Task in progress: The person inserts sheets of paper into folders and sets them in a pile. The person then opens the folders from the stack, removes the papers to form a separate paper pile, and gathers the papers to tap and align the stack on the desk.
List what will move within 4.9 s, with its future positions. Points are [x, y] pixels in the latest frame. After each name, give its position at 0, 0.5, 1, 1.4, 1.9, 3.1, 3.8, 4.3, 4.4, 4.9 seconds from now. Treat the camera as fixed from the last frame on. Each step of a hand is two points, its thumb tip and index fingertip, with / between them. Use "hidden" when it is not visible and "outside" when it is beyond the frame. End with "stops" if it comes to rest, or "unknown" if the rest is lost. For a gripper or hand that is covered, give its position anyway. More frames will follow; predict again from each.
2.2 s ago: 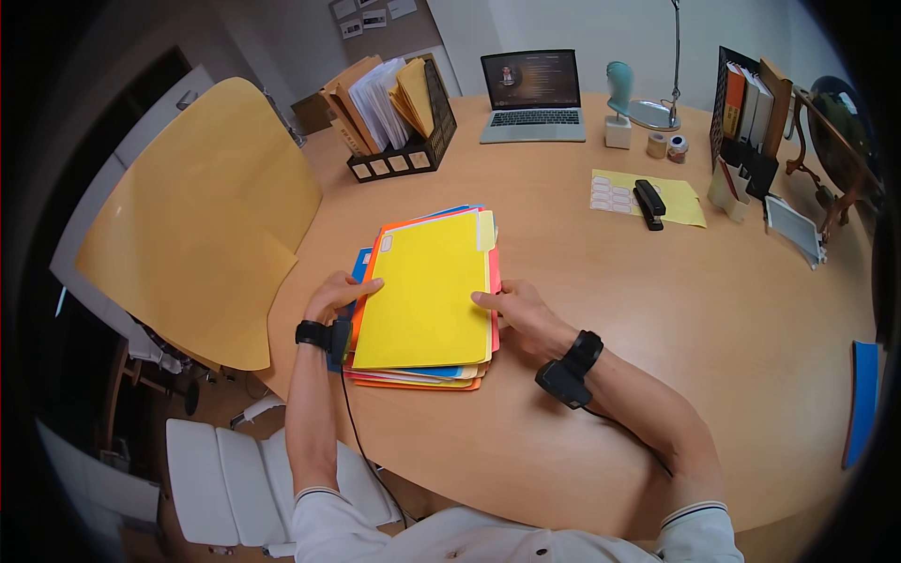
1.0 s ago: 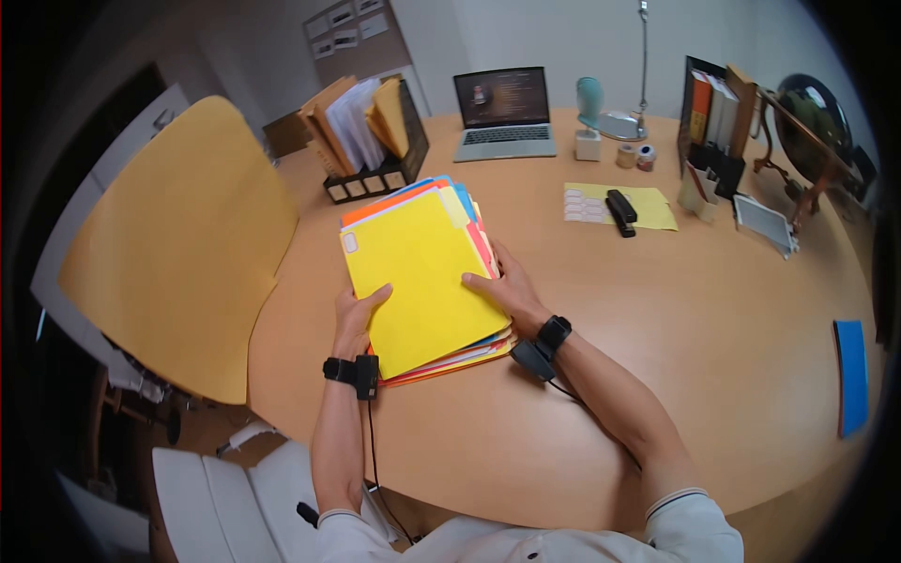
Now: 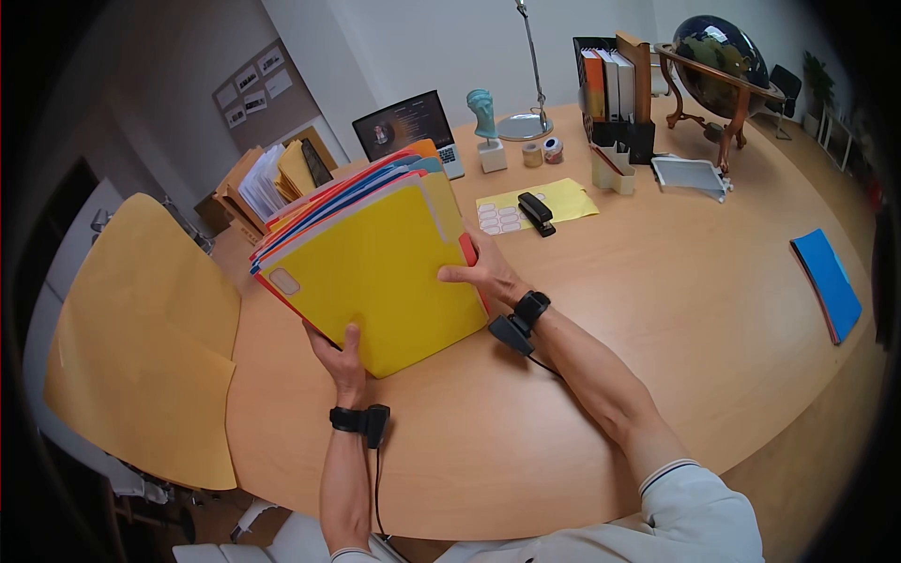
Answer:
stack of colored folders: [372, 260] [378, 269] [388, 265] [388, 276] [390, 276] [525, 342] [535, 343] stops
yellow folder: [377, 277] [386, 289] [392, 284] [394, 295] [398, 303] [526, 336] [535, 336] stops
left hand: [353, 323]/[316, 300] [332, 321]/[309, 297] [333, 336]/[318, 309] [344, 337]/[327, 317] [368, 330]/[354, 320] [482, 344]/[475, 346] [486, 282]/[472, 260] [468, 273]/[472, 272] [463, 271]/[470, 273] [461, 268]/[468, 266]
right hand: [436, 275]/[437, 219] [441, 263]/[439, 198] [450, 302]/[451, 237] [449, 305]/[450, 248] [449, 312]/[451, 270] [565, 334]/[579, 313] [579, 260]/[582, 252] [557, 260]/[560, 257] [556, 259]/[559, 259] [554, 259]/[543, 242]

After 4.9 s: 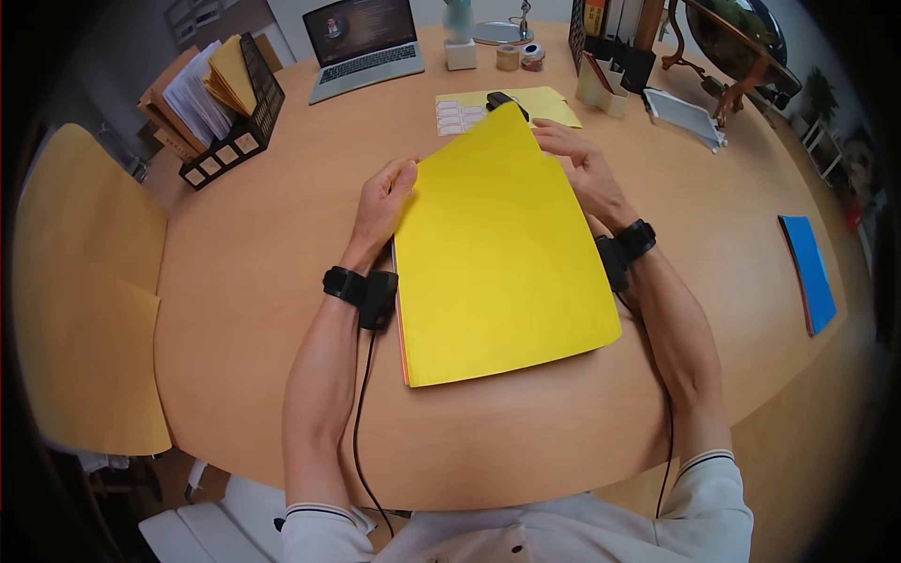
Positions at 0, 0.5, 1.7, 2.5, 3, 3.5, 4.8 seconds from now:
yellow folder: [500, 256] [504, 255] [496, 256] [429, 275] [435, 283] [416, 281] hidden
white paper sheet: hidden hidden hidden [494, 264] [497, 269] [501, 265] [687, 168]
left hand: [413, 165]/[421, 165] [424, 151]/[433, 150] [381, 135]/[413, 146] [359, 152]/[363, 157] [371, 158]/[373, 168] [305, 383]/[325, 365] unknown
right hand: [536, 164]/[523, 141] [511, 199]/[506, 175] [511, 200]/[502, 179] [533, 173]/[558, 171] [539, 176]/[551, 164] [544, 172]/[549, 173] [745, 209]/[743, 205]

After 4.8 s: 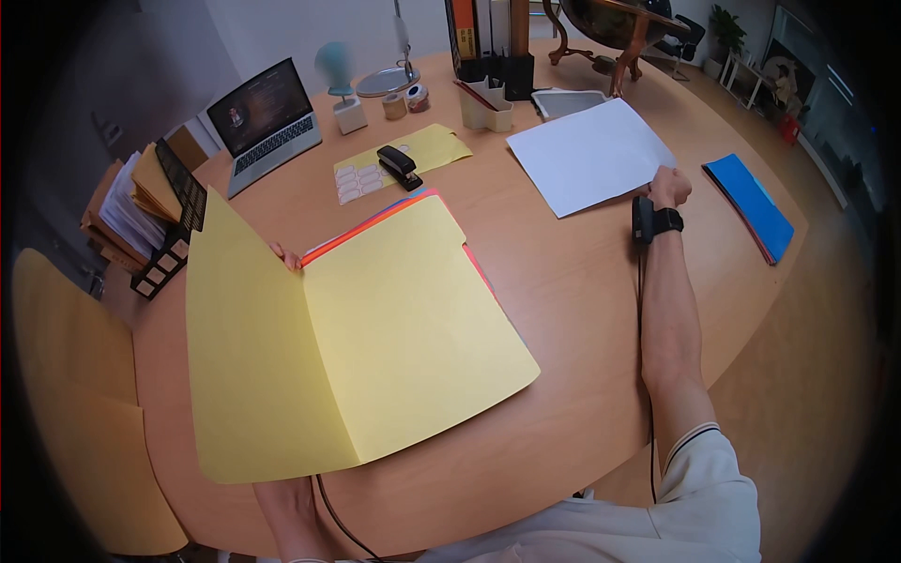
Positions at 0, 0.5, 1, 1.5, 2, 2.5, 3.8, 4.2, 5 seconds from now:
yellow folder: hidden hidden [378, 333] [387, 327] [361, 333] [252, 292] [208, 305] stops
red folder: [477, 267] [477, 267] [477, 267] [477, 267] [477, 267] [477, 267] [477, 267] [477, 267] [405, 322]
white paper sheet: [590, 156] [599, 173] stops
right hand: [661, 173]/[658, 170] [673, 176]/[687, 171] [589, 170]/[598, 161] [500, 177]/[506, 185] [499, 180]/[502, 187] [500, 180]/[501, 188] [498, 184]/[500, 188] [496, 183]/[498, 188] [453, 225]/[460, 220]

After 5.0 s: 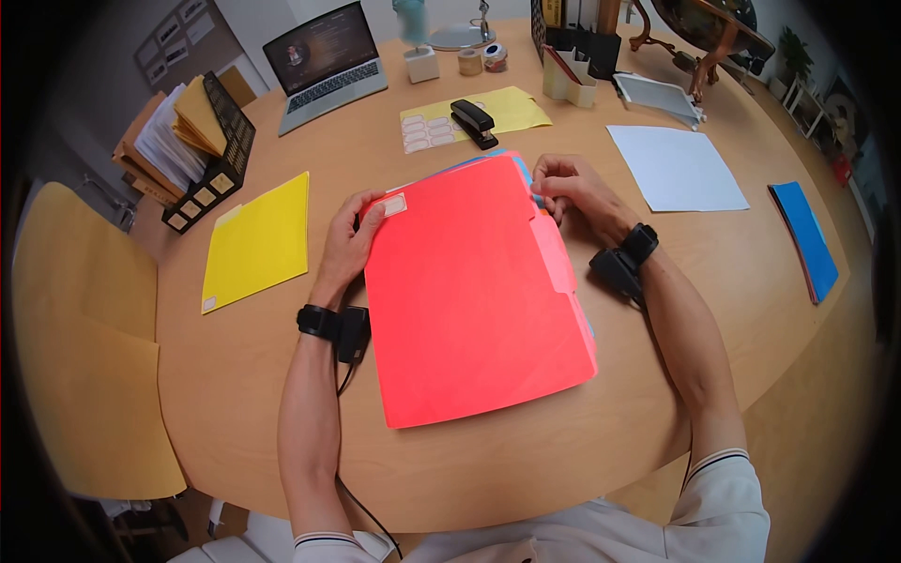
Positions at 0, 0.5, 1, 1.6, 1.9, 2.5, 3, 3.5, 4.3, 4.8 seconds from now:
red folder: [476, 290] [476, 289] [474, 286] [463, 275] [418, 295] [384, 312] [375, 321] [377, 323] [471, 272] [463, 281]
white paper sheet: hidden hidden hidden [497, 188] [497, 188] [464, 297] [466, 300] [478, 283] [658, 157] [678, 167]
left hand: [381, 208]/[382, 198] [378, 207]/[382, 198] [374, 202]/[383, 197] [347, 193]/[361, 204] [339, 191]/[361, 199] [339, 202]/[347, 219] [344, 218]/[343, 235] [337, 215]/[337, 234] [304, 195]/[349, 209] [296, 203]/[350, 198]
right hand: [535, 193]/[542, 190] [531, 197]/[545, 194] [516, 191]/[539, 189] [502, 204]/[536, 191] [502, 205]/[535, 191] [494, 216]/[500, 173] [489, 231]/[485, 185] [503, 207]/[515, 200] [718, 159]/[718, 169] [732, 184]/[734, 186]

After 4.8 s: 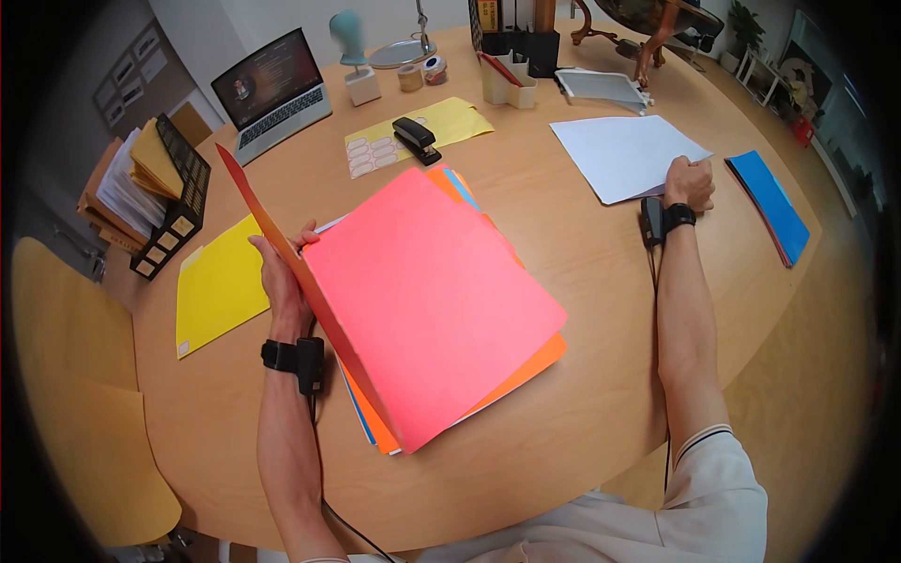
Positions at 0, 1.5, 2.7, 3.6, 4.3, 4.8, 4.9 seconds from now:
red folder: [408, 303] [396, 310] [405, 307] [404, 227] [225, 208] [211, 275] [209, 276]
white paper sheet: [626, 155] [621, 137] stops
left hand: [249, 242]/[300, 230] [253, 246]/[283, 270] [255, 246]/[280, 261] [321, 241]/[334, 238] [195, 266]/[206, 254] [186, 312]/[190, 310] [184, 315]/[187, 311]
right hand: [685, 164]/[688, 166] [588, 155]/[601, 135] [450, 217]/[457, 211] [483, 164]/[479, 176] [481, 163]/[464, 174] [477, 168]/[462, 179] [475, 173]/[461, 183]

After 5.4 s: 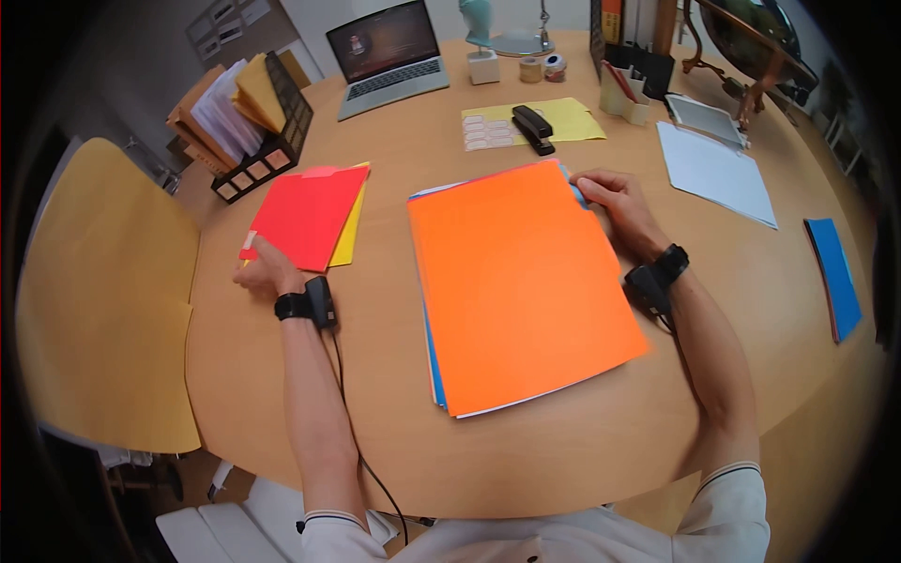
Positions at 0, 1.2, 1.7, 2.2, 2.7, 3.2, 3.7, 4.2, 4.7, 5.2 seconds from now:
red folder: [306, 215] [365, 194] stops
orange folder: [521, 284] [535, 282] [537, 278] [540, 277] [556, 290] [562, 297] [437, 294] [427, 298] [425, 302] [417, 299]
white paper sheet: hidden hidden hidden hidden hidden hidden [540, 293] [548, 282] [557, 295] [558, 283]
left hand: [257, 237]/[249, 253] [452, 207]/[444, 178] [454, 205]/[448, 179] [452, 201]/[449, 176] [441, 189]/[454, 188] [475, 196]/[478, 176] [388, 175]/[397, 172] [348, 212]/[367, 207] [366, 110]/[385, 108] [370, 201]/[390, 198]
right hand: [583, 182]/[571, 184] [589, 179]/[567, 156] [580, 197]/[557, 168] [570, 185]/[552, 171] [581, 192]/[561, 184] [574, 203]/[557, 179] [563, 200]/[565, 176] [588, 182]/[591, 186] [600, 243]/[617, 249] [596, 210]/[614, 219]

